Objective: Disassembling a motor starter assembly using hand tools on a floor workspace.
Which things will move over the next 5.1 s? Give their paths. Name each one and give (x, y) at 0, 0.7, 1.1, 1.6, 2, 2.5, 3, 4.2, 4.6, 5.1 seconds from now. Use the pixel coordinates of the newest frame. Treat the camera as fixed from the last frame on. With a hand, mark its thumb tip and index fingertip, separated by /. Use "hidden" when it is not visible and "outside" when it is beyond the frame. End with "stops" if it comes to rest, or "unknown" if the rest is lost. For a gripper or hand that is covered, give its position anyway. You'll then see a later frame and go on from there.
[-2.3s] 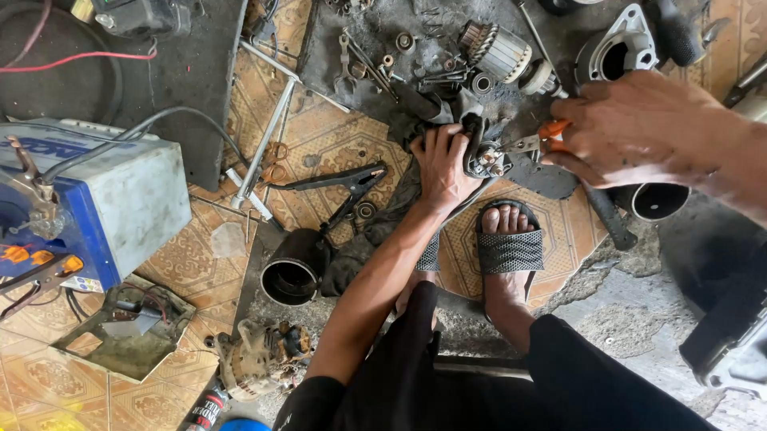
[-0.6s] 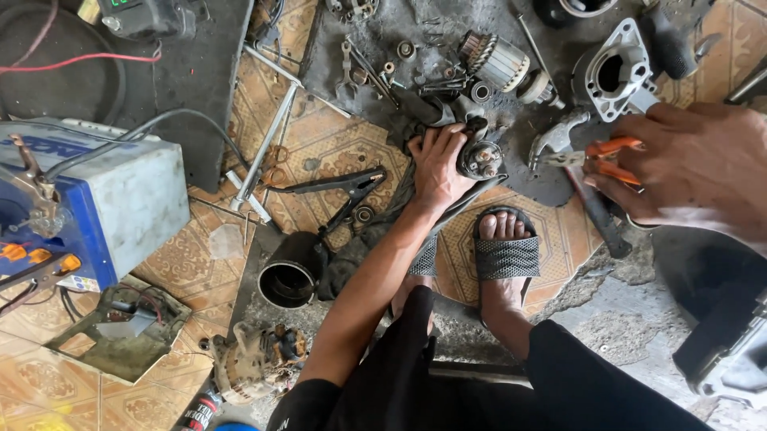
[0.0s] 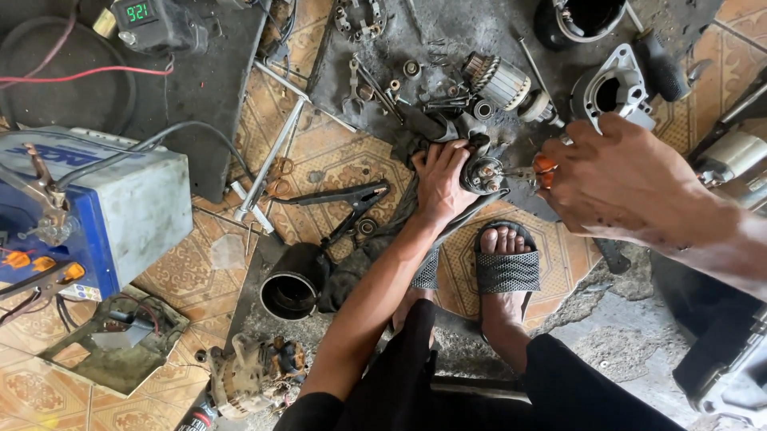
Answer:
starter solenoid with copper terminals: (483, 175) (484, 173) (485, 174) (485, 173) (484, 172) (483, 171) (484, 171) (479, 166) (489, 150) (475, 141)
orange-handled needle-nose pliers: (536, 172) (526, 173) (525, 173) (526, 168) (521, 165) (513, 167) (517, 170) (574, 187) (549, 184) (524, 164)
dark greasy rag: (470, 208) (472, 205) (473, 207) (473, 206) (472, 205) (471, 204) (472, 204) (468, 200) (483, 188) (459, 188)
left hand: (480, 173)/(471, 154) (468, 166)/(470, 150) (473, 170)/(470, 151) (478, 174)/(470, 150) (468, 167)/(469, 149) (486, 178)/(469, 148) (491, 181)/(470, 149) (492, 182)/(464, 144) (488, 162)/(484, 126) (452, 169)/(456, 138)
right hand: (576, 180)/(601, 181) (564, 188)/(585, 183) (570, 179)/(582, 176) (584, 145)/(577, 133) (582, 145)/(579, 148) (558, 163)/(573, 164) (546, 168)/(576, 170) (570, 204)/(604, 194) (547, 205)/(550, 203) (519, 179)/(528, 171)

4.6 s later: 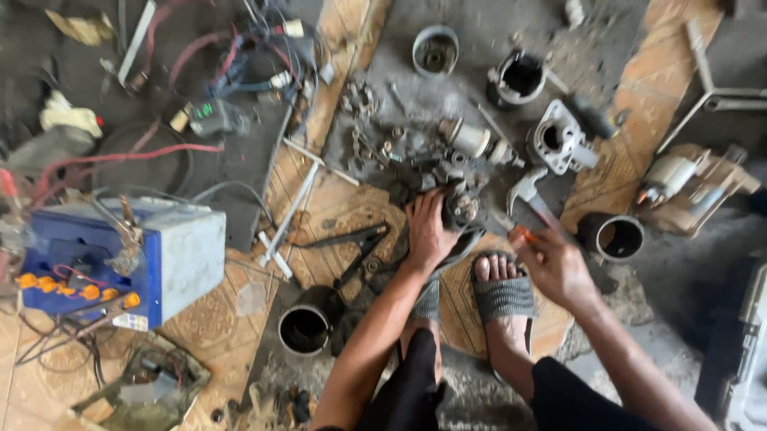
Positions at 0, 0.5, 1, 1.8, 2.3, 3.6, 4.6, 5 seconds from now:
starter solenoid with copper terminals: (461, 210) (447, 203) (461, 195) (468, 200) (468, 196) (464, 196) (471, 195) (471, 195)
orange-handled needle-nose pliers: (515, 232) (493, 219) (507, 213) (515, 220) (516, 215) (511, 220) (520, 233) (524, 232)
dark greasy rag: (461, 241) (441, 241) (452, 233) (457, 238) (457, 235) (455, 234) (460, 229) (462, 230)
left hand: (463, 220)/(453, 191) (434, 227)/(431, 201) (445, 217)/(442, 191) (449, 222)/(446, 199) (452, 219)/(446, 193) (449, 217)/(442, 192) (454, 217)/(453, 193) (452, 217)/(452, 194)
right hand: (516, 249)/(521, 249) (491, 231)/(499, 225) (505, 227)/(521, 221) (511, 232)/(522, 230) (518, 227)/(520, 223) (517, 227)/(513, 225) (518, 245)/(522, 256) (520, 249)/(527, 253)

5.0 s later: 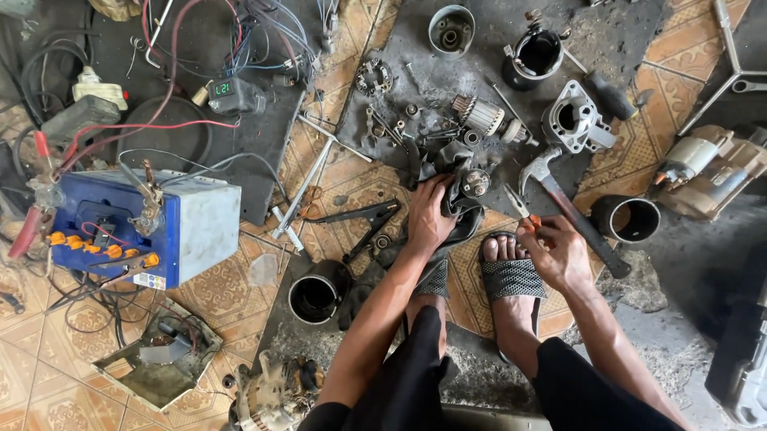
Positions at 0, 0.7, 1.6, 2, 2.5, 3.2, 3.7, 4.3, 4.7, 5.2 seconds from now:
starter solenoid with copper terminals: (475, 182) (474, 185) (479, 182) (485, 178) (487, 177) (491, 176) (489, 176) (483, 178) (482, 189) (486, 194)
left hand: (456, 205)/(456, 179) (459, 204)/(458, 179) (464, 200)/(462, 177) (470, 198)/(470, 173) (468, 202)/(470, 173) (471, 201)/(472, 171) (468, 202)/(471, 173) (466, 203)/(466, 173) (461, 206)/(463, 184) (464, 214)/(462, 185)
right hand: (522, 234)/(530, 240) (506, 227)/(520, 231) (506, 224)/(519, 229) (517, 228)/(530, 237) (525, 227)/(530, 227) (531, 225)/(532, 238) (528, 226)/(528, 239) (530, 224)/(530, 225) (526, 236)/(526, 244) (521, 237)/(533, 243)

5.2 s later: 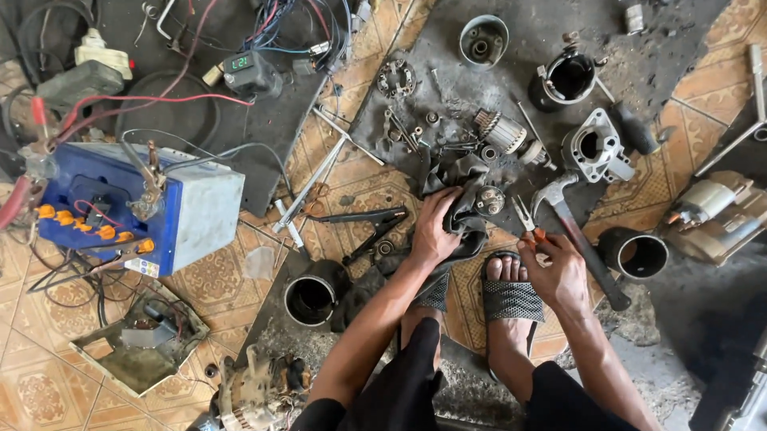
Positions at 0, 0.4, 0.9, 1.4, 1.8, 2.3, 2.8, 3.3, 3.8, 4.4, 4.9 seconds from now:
starter solenoid with copper terminals: (488, 200) (480, 200) (477, 203) (481, 199) (482, 202) (483, 200) (477, 193) (472, 193) (449, 200) (459, 205) (463, 210)
orange-handled needle-nose pliers: (532, 232) (523, 232) (525, 239) (505, 241) (500, 239) (502, 237) (524, 229) (527, 234) (545, 231) (513, 245) (510, 236)
dark greasy rag: (469, 233) (475, 233) (473, 235) (468, 225) (470, 228) (473, 226) (475, 227) (471, 223) (455, 231) stops
left hand: (464, 219)/(464, 189) (480, 217)/(468, 181) (482, 217)/(471, 187) (482, 209)/(468, 184) (476, 215)/(467, 192) (478, 215)/(471, 191) (485, 209)/(473, 174) (488, 212)/(466, 177) (476, 225)/(446, 187) (472, 212)/(450, 190) (472, 213)/(456, 195)
right hand: (521, 244)/(531, 251) (514, 245)/(527, 248) (527, 245)/(526, 262) (502, 255)/(514, 263) (492, 249)/(507, 259) (490, 251)/(505, 257) (515, 247)/(520, 240) (522, 243)/(525, 247) (543, 241)/(535, 260) (503, 266)/(502, 267) (506, 253)/(510, 264)

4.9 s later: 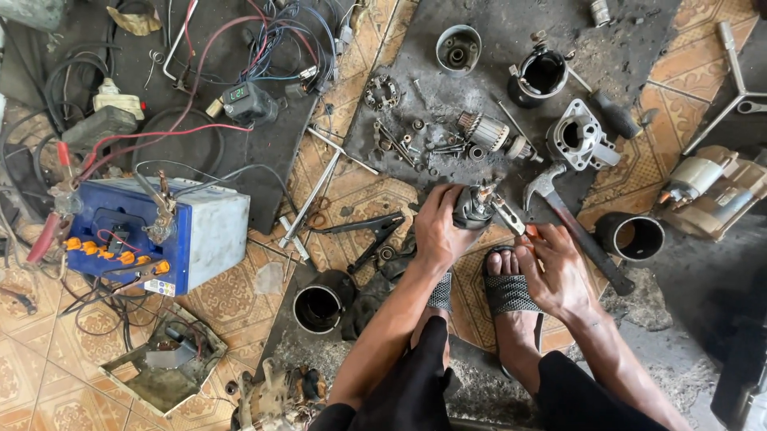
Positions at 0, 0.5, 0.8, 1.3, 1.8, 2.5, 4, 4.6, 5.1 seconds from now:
starter solenoid with copper terminals: (475, 206) (478, 210) (480, 213) (480, 216) (488, 215) (483, 224) (482, 225) (469, 208) (466, 217)
orange-handled needle-nose pliers: (523, 231) (526, 232) (530, 230) (529, 231) (528, 233) (522, 229) (523, 231) (541, 248) (530, 251)
dark greasy rag: (467, 223) (471, 227) (474, 229) (474, 230) (481, 230) (476, 238) (470, 237) (457, 251) (468, 240)
left hand: (485, 209)/(467, 191) (485, 219)/(468, 194) (488, 222)/(469, 198) (483, 225)/(465, 201) (488, 222)/(475, 199) (480, 229)/(470, 205) (475, 224)/(472, 202) (467, 225)/(451, 195) (459, 232)/(450, 199)
right hand: (519, 248)/(523, 259) (512, 251)/(524, 248) (514, 243)/(548, 214) (512, 244)/(528, 231) (515, 243)/(528, 238) (521, 249)/(524, 199) (523, 249)/(519, 225) (535, 258)/(552, 239) (562, 210)/(578, 207)

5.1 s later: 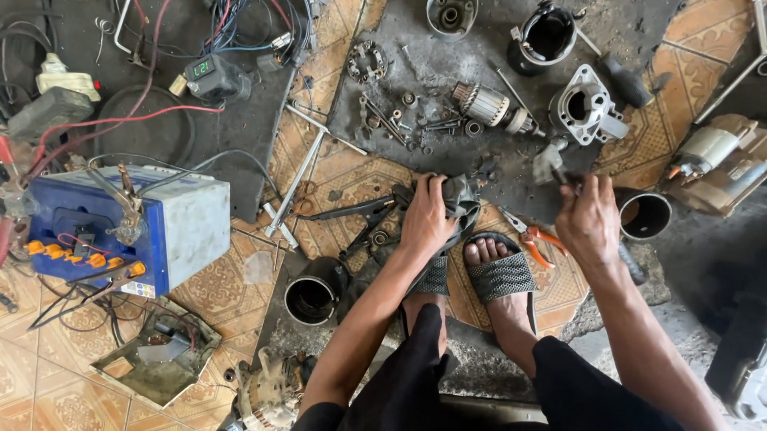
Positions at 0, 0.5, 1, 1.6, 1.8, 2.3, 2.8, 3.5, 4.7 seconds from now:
starter solenoid with copper terminals: (459, 195) (462, 191) (474, 190) (480, 190) (478, 193) (485, 202) (480, 210) (474, 207) (462, 203)
claw hammer: (586, 210) (554, 226) (547, 225) (568, 230) (576, 205) (569, 244) (581, 257) (543, 255) (563, 238)
dark greasy rag: (461, 219) (453, 230) (469, 205) (471, 204) (471, 207) (478, 214) (472, 221) (466, 221) (464, 218)
left hand: (452, 212)/(442, 177) (457, 207)/(442, 170) (472, 206)/(456, 181) (476, 208)/(457, 184) (482, 216)/(455, 186) (499, 226)/(481, 202) (500, 226)/(478, 202) (493, 226)/(468, 204) (467, 218)/(447, 192)
right hand: (560, 186)/(577, 182) (547, 213)/(535, 229) (529, 217)/(534, 212) (541, 222)/(544, 231) (558, 205)/(559, 214) (585, 201)/(550, 217) (601, 208)/(566, 222) (561, 213)/(536, 222) (568, 209)/(550, 226)

